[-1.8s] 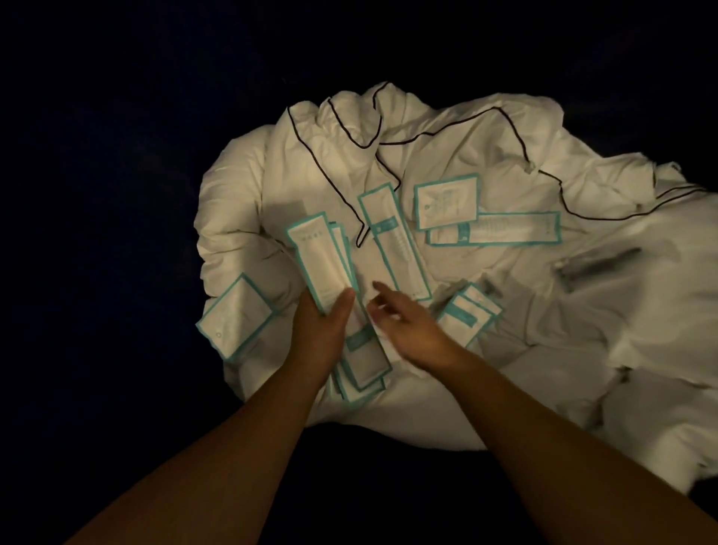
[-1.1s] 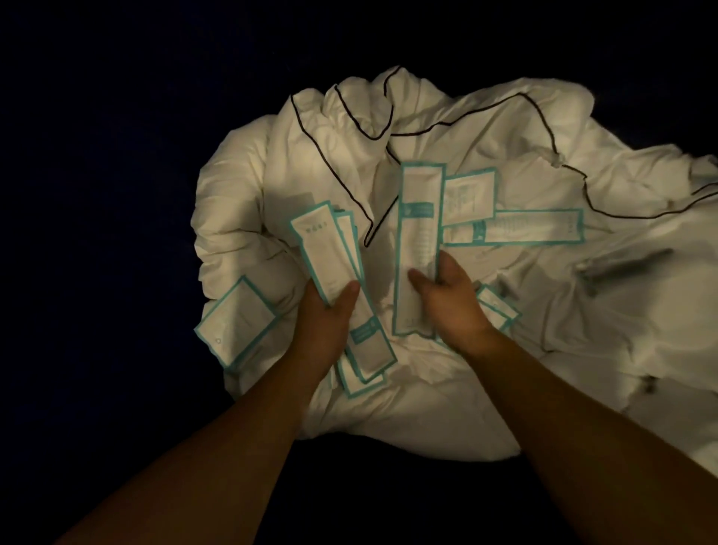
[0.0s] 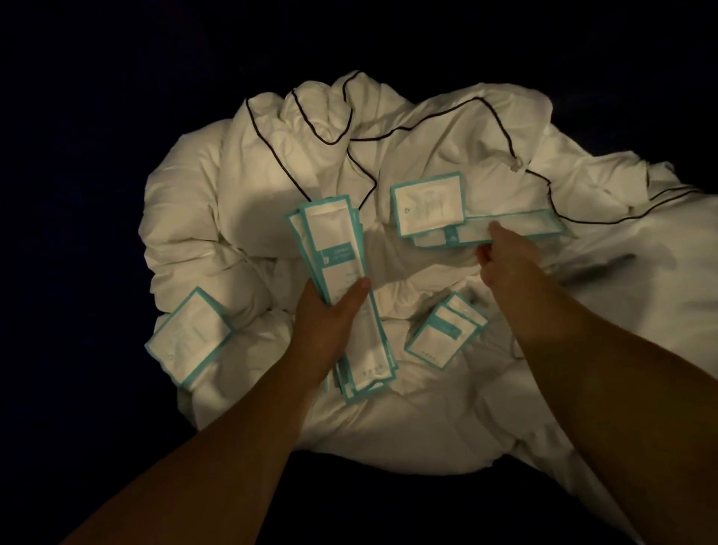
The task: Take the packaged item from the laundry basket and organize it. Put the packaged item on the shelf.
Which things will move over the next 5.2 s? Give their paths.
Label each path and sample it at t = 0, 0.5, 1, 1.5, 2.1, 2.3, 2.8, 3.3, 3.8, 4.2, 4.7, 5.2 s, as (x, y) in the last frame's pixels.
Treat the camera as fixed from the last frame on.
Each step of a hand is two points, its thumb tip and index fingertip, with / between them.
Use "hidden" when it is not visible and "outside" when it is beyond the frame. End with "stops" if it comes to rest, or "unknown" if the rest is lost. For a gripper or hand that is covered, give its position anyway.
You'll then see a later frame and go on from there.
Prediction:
stack of long white-and-teal packets: (340, 301) (398, 293) hidden hidden hidden hidden hidden hidden hidden hidden hidden hidden
long white-and-teal packet: (349, 293) (408, 282) hidden hidden hidden hidden hidden hidden hidden hidden hidden hidden
long white-and-teal packet: (489, 229) (531, 258) hidden hidden hidden hidden hidden hidden hidden hidden hidden hidden
left hand: (366, 278)/(348, 267) (436, 266)/(426, 253) unknown
right hand: (488, 219)/(491, 227) (521, 241)/(523, 225) unknown

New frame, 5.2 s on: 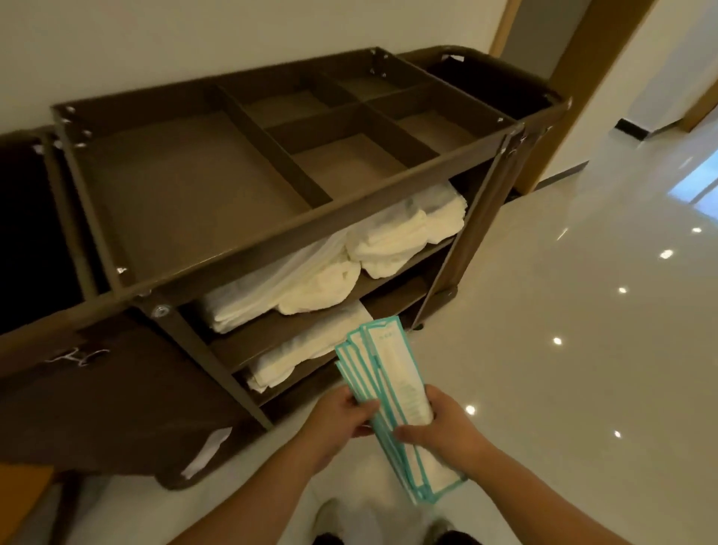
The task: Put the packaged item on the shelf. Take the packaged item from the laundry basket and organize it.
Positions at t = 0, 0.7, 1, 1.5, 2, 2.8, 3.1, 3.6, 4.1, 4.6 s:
stack of long white-and-teal packets: (396, 407) (396, 411) (369, 432) (308, 380) (291, 363) (308, 395) (308, 395) (308, 395) hidden hidden
long white-and-teal packet: (408, 405) (401, 399) (372, 422) (311, 376) (298, 354) (328, 382) hidden hidden hidden hidden
left hand: (375, 404)/(381, 395) (379, 420)/(382, 417) (357, 443)/(352, 441) (310, 404)/(303, 398) (299, 398)/(290, 387) (291, 467)/(281, 456) outside outside outside unknown
right hand: (395, 435)/(404, 401) (409, 423)/(396, 403) (373, 442)/(366, 429) (306, 394)/(308, 383) (294, 366)/(297, 346) (300, 425)/(304, 427) (261, 466)/(281, 464) outside outside outside

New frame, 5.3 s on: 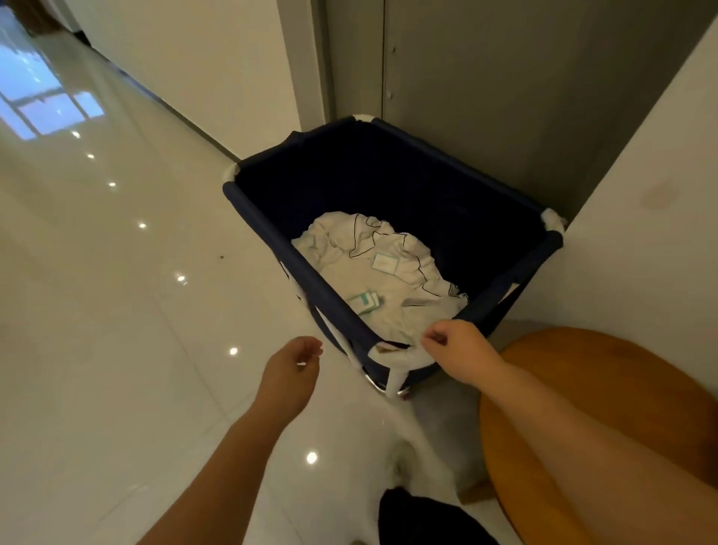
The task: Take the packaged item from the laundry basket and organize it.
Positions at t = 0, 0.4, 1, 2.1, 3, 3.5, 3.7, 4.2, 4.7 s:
small white packets with teal band: (363, 302) (363, 302) (363, 302) (363, 302) (354, 292) (351, 269) (345, 270) (340, 262) (341, 243)
small white teal-edged sachet: (385, 263) (385, 263) (385, 263) (385, 263) (385, 263) (385, 263) (385, 263) (378, 262) (343, 248)
left hand: (311, 354)/(321, 342) (327, 271)/(335, 264) (347, 231)/(355, 228) (347, 259)/(354, 262) (341, 283)/(350, 278) (346, 272)/(349, 272) (341, 271)/(347, 271) (341, 263)/(345, 264) (346, 246)/(350, 246)
right hand: (421, 338)/(419, 342) (411, 270)/(410, 275) (420, 252)/(421, 258) (404, 293)/(408, 298) (356, 293)/(358, 294) (352, 264)/(354, 265) (373, 265)/(378, 264) (381, 259)/(383, 263) (349, 246)/(347, 252)

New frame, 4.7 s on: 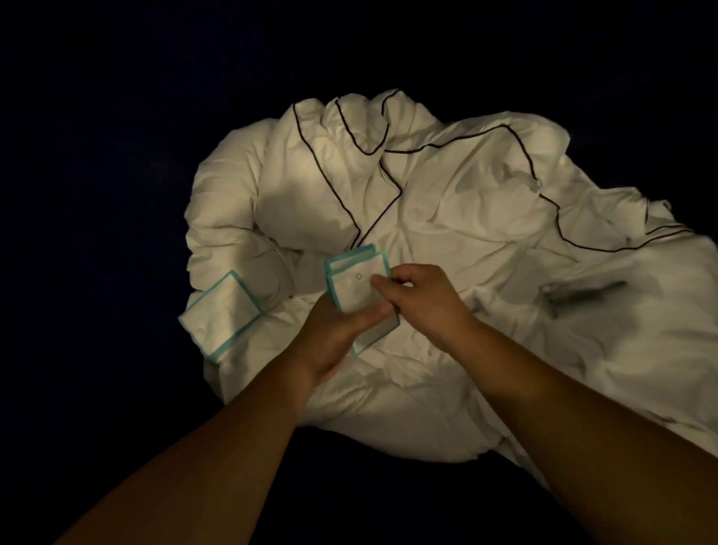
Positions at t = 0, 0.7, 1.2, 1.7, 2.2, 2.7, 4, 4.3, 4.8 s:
small white packets with teal band: (351, 290) (266, 367) (276, 340) (417, 312) (411, 314) (393, 318) (491, 324) (496, 321) (581, 330)
small white teal-edged sachet: (365, 299) (271, 371) (279, 345) (416, 311) hidden hidden hidden hidden hidden
small white teal-edged sachet: (221, 315) (224, 314) (310, 225) (460, 291) (407, 310) (390, 318) (481, 323) (486, 321) (551, 320)
translucent packet with dark label: (455, 317) (455, 317) (455, 317) (455, 317) (455, 317) (446, 323) hidden hidden (670, 268)
translucent packet with long dark item: (581, 296) (581, 296) (581, 296) (581, 296) (581, 296) (581, 296) (581, 296) (573, 290) outside
left hand: (386, 308)/(384, 280) (278, 386)/(277, 355) (291, 363)/(292, 342) (429, 338)/(455, 304) (423, 330)/(423, 309) (404, 334)/(403, 316) (498, 341)/(497, 324) (511, 343)/(502, 321) (585, 349)/(587, 324)
right hand: (373, 276)/(382, 298) (242, 271)/(239, 268) (343, 207)/(324, 170) (475, 257)/(459, 228) (485, 287)/(477, 271) (454, 314)/(467, 304) (600, 305)/(594, 264) (591, 293)/(583, 264) (713, 290)/(697, 273)

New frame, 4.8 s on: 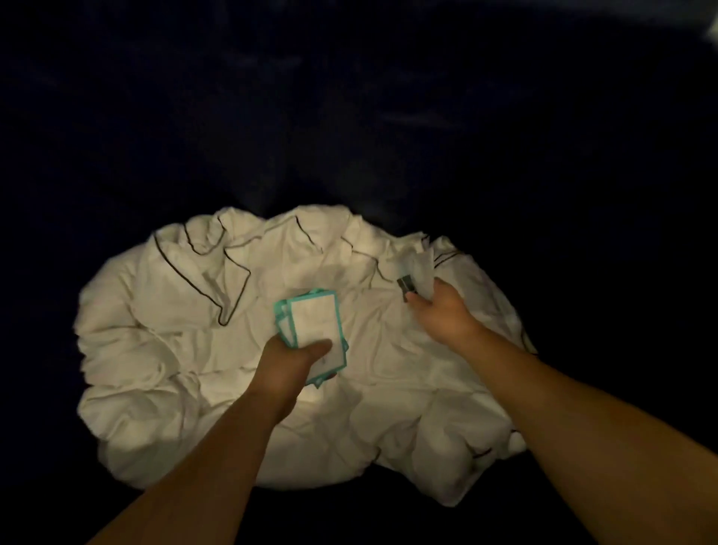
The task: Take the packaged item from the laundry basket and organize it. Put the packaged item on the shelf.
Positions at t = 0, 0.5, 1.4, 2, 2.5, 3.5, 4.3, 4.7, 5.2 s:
small white packets with teal band: (312, 336) outside hidden hidden hidden outside outside outside outside
small white teal-edged sachet: (317, 335) outside hidden hidden hidden outside outside outside outside
translucent packet with dark label: (408, 282) hidden hidden hidden hidden hidden outside outside outside
translucent packet with long dark item: (423, 273) hidden hidden hidden hidden hidden outside outside outside
left hand: (329, 348)/(325, 332) outside unknown

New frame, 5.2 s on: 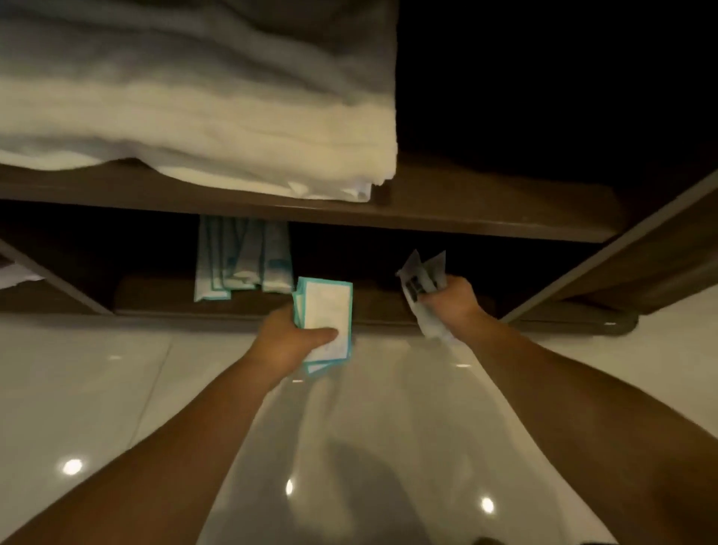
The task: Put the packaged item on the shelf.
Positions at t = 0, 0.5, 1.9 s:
small white packets with teal band: (323, 324) (349, 305) (355, 250)
small white teal-edged sachet: (326, 320) (352, 302) (361, 246)
translucent packet with dark label: (417, 290) (436, 268) (438, 266)
translucent packet with long dark item: (435, 280) (449, 258) (451, 272)
left hand: (335, 337)/(326, 313) (359, 314)/(353, 295) (311, 285)/(300, 272)
right hand: (422, 294)/(417, 288) (433, 259)/(445, 253) (352, 237)/(379, 229)

